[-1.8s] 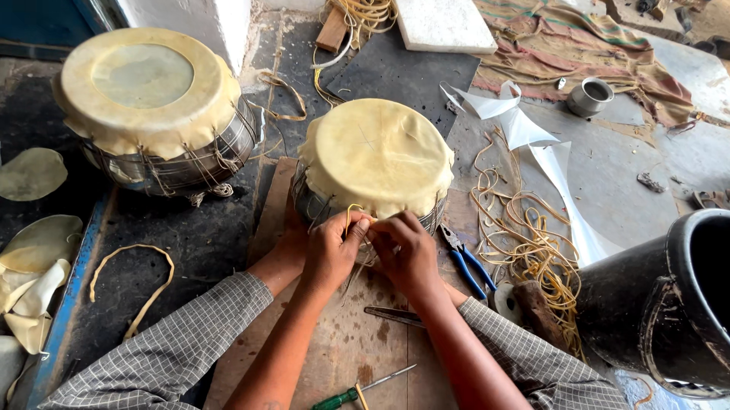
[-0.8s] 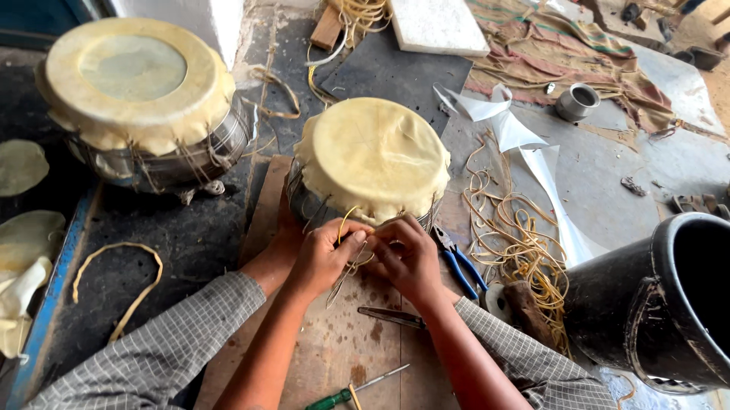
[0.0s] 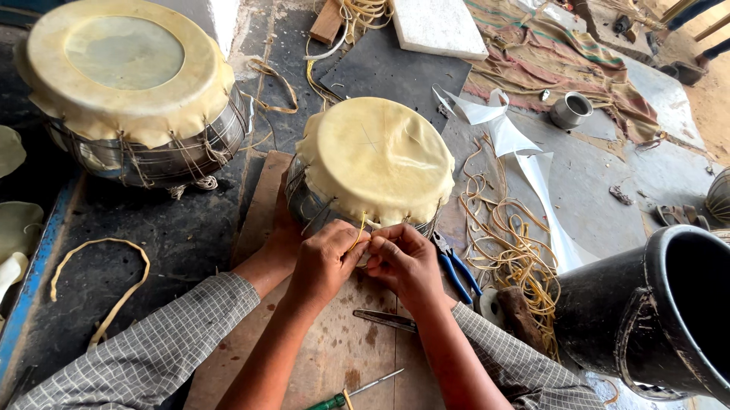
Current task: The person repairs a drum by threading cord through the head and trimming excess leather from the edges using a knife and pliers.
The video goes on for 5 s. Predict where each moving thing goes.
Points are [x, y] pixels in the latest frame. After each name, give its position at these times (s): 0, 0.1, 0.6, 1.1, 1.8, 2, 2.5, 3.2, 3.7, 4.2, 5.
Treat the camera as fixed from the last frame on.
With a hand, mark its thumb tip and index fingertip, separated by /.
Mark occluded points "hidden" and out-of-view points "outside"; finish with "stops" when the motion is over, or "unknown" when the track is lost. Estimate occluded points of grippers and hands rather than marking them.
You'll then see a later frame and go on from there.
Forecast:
short yellow cord: [358, 233] [359, 232] [352, 232] [359, 227] [356, 227] [353, 228] [361, 228] [352, 230] [341, 209] [342, 232] [289, 259]
thin pale lacing cord: [363, 264] [362, 267] [364, 272] [370, 256] [369, 252] [372, 247] [363, 262] [335, 281] [339, 286] [340, 299] [361, 287]
left hand: [366, 241]/[362, 235] [367, 245]/[365, 237] [368, 247]/[365, 242] [366, 239]/[362, 239] [367, 241]/[363, 239] [370, 245]/[358, 251] [361, 245]/[358, 244] [310, 211]/[304, 243] [357, 215]/[328, 216] [352, 234]/[361, 227] [357, 228]/[351, 223]
right hand: [379, 240]/[377, 240] [378, 244]/[379, 240] [375, 249]/[373, 239] [374, 245]/[378, 238] [378, 246]/[383, 243] [381, 245]/[386, 244] [374, 252]/[374, 251] [367, 234]/[373, 227] [370, 243]/[370, 235] [359, 245]/[365, 241] [357, 229]/[361, 220]

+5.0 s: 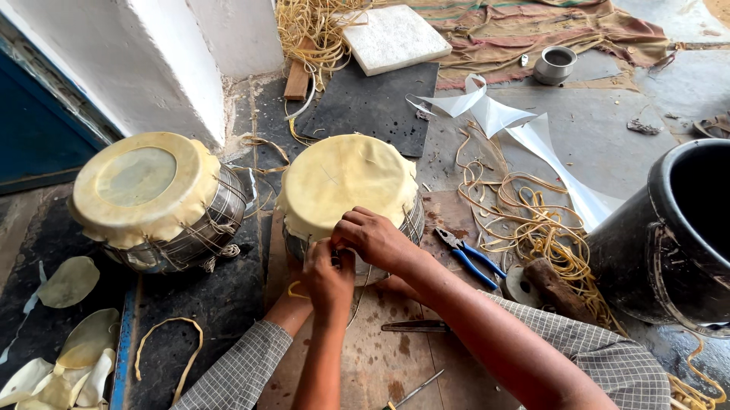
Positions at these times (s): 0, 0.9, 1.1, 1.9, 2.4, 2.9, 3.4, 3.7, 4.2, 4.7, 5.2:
short yellow cord: [294, 289] [341, 247] [340, 251] [342, 246] [334, 246] [335, 246] [343, 250] [343, 250] [343, 249] [347, 254] [349, 263]
thin pale lacing cord: [360, 294] [364, 300] [363, 307] [355, 309] [351, 312] [352, 311] [353, 314] [355, 314] [353, 312] [354, 306] [355, 302]
left hand: [342, 246]/[337, 243] [337, 252]/[339, 245] [340, 253]/[344, 246] [329, 246]/[332, 250] [340, 254]/[340, 247] [339, 257]/[334, 259] [341, 254]/[342, 252] [341, 258]/[343, 252] [337, 272]/[335, 275] [344, 283]/[345, 280] [345, 289]/[347, 285]
right hand: [339, 247]/[339, 239] [362, 252]/[359, 242] [351, 257]/[352, 248] [353, 259]/[360, 252] [345, 251]/[339, 242] [341, 249]/[331, 242] [350, 265]/[348, 255] [351, 261]/[350, 251] [355, 256]/[356, 249] [353, 258]/[354, 267] [356, 254]/[350, 260]

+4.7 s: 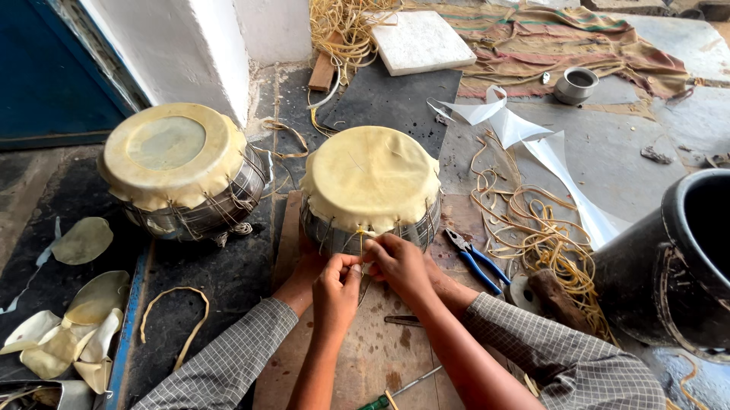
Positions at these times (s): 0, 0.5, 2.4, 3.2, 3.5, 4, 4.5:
short yellow cord: [362, 239] [362, 249] hidden [337, 242] [340, 235] [346, 239] [339, 218]
thin pale lacing cord: [365, 288] [366, 285] hidden [364, 242] [364, 258] [362, 262] [357, 251]
left hand: [357, 266]/[358, 263] [358, 271]/[359, 268] [370, 238]/[367, 234] [355, 232]/[353, 230] [356, 227]/[353, 229] [356, 228]/[352, 231] [351, 266]/[351, 255]
right hand: [368, 243]/[368, 252] [370, 239]/[364, 245] [393, 258]/[388, 251] [372, 255]/[374, 248] [374, 282]/[369, 278] [375, 287]/[368, 281] [360, 367]/[350, 356]

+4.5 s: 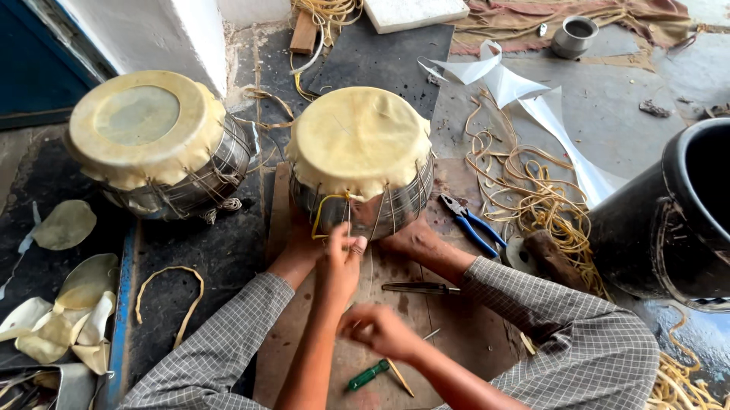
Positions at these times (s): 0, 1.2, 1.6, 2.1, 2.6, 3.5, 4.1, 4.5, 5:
metal drum with plain cream leather head: [360, 159] [355, 147] [357, 151] [360, 152] [357, 148] [359, 145] [357, 143] [359, 139] [355, 152]
blue-handled pliers: [468, 221] [468, 221] [468, 221] [468, 221] [457, 222] [401, 213] [387, 179] [395, 187] [378, 179]
thin pale lacing cord: [349, 222] [366, 183] [379, 228] [361, 203] [392, 203] [368, 174] [370, 169] [373, 166] [355, 167]
left hand: [343, 238]/[343, 227] [358, 183]/[361, 182] [346, 187]/[350, 187] [363, 212]/[366, 214] [372, 194]/[366, 198] [384, 200]/[377, 193] [388, 201]/[381, 193] [383, 198]/[377, 181] [372, 191]/[366, 182]
right hand: [355, 335]/[346, 325] [391, 167]/[394, 170] [376, 272]/[377, 274] [356, 264]/[358, 257] [460, 243]/[467, 218] [406, 246]/[409, 204] [407, 212]/[404, 170] [405, 211]/[400, 177] [388, 193]/[393, 187]

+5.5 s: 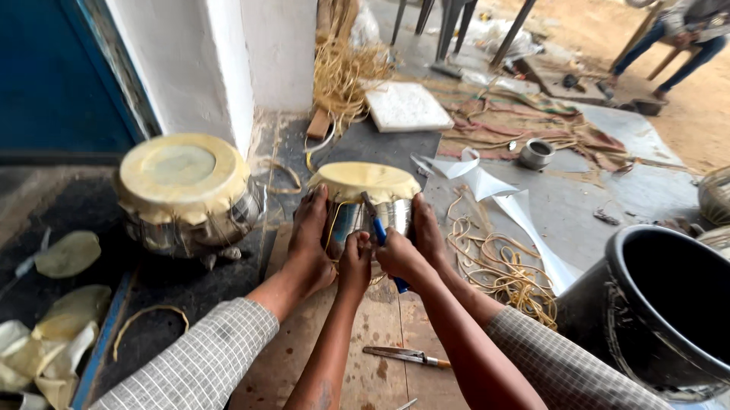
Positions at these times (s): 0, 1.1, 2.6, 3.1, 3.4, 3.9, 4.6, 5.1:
metal drum with plain cream leather head: [367, 207] [363, 206] [369, 216] [368, 205] [356, 211] [356, 212] [359, 210] [362, 224]
blue-handled pliers: [379, 229] [397, 394] [415, 377] stops
thin pale lacing cord: [360, 220] [351, 240] [383, 257] [360, 248] [345, 245] [344, 263] [345, 272] [351, 285]
left hand: [345, 237]/[321, 191] [326, 209]/[326, 198] [334, 272]/[319, 211] [356, 264]/[339, 232] [338, 264]/[347, 267] [345, 302]/[352, 305] [344, 308]/[340, 289] [344, 284]/[324, 224]
right hand: [376, 244]/[383, 244] [402, 390]/[394, 373] [375, 263]/[374, 257] [347, 361]/[348, 342] [335, 386]/[323, 358] [375, 375]/[377, 372] [382, 283]/[386, 276] [370, 290]/[374, 293]

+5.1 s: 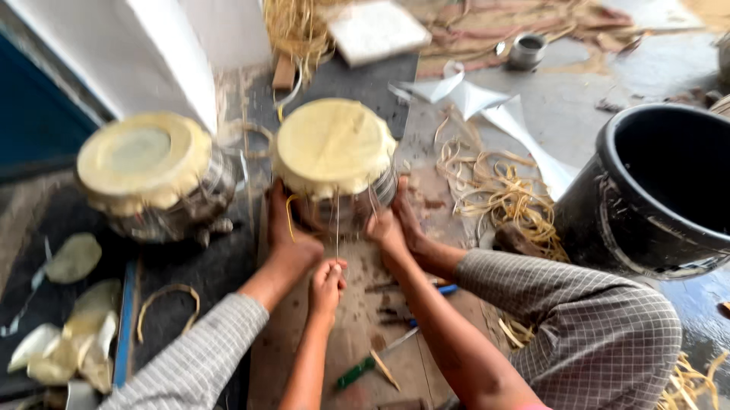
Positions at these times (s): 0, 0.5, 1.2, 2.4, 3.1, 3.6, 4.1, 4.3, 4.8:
metal drum with plain cream leather head: [335, 165] [327, 151] [335, 152] [340, 160] [336, 158] [341, 155] [340, 157] [326, 154] [328, 158]
blue-handled pliers: [413, 312] [413, 312] [413, 312] [403, 226] [365, 167] [385, 176] [390, 179] [368, 163] [359, 166]
thin pale lacing cord: [338, 230] [362, 230] [350, 208] [345, 164] [347, 169] [362, 166] [363, 181] [338, 171] [341, 178]
left hand: [324, 232]/[284, 177] [339, 194]/[343, 196] [358, 204]/[363, 206] [366, 180]/[360, 186] [374, 193]/[358, 195] [382, 197]/[367, 197] [345, 210]/[297, 166] [312, 210]/[270, 160] [319, 203]/[265, 146]
right hand: [364, 229]/[369, 231] [344, 281]/[355, 279] [360, 260]/[351, 240] [396, 239]/[393, 218] [386, 194]/[379, 154] [389, 201]/[393, 177] [388, 196]/[387, 167] [371, 176]/[373, 165] [357, 177]/[361, 183]

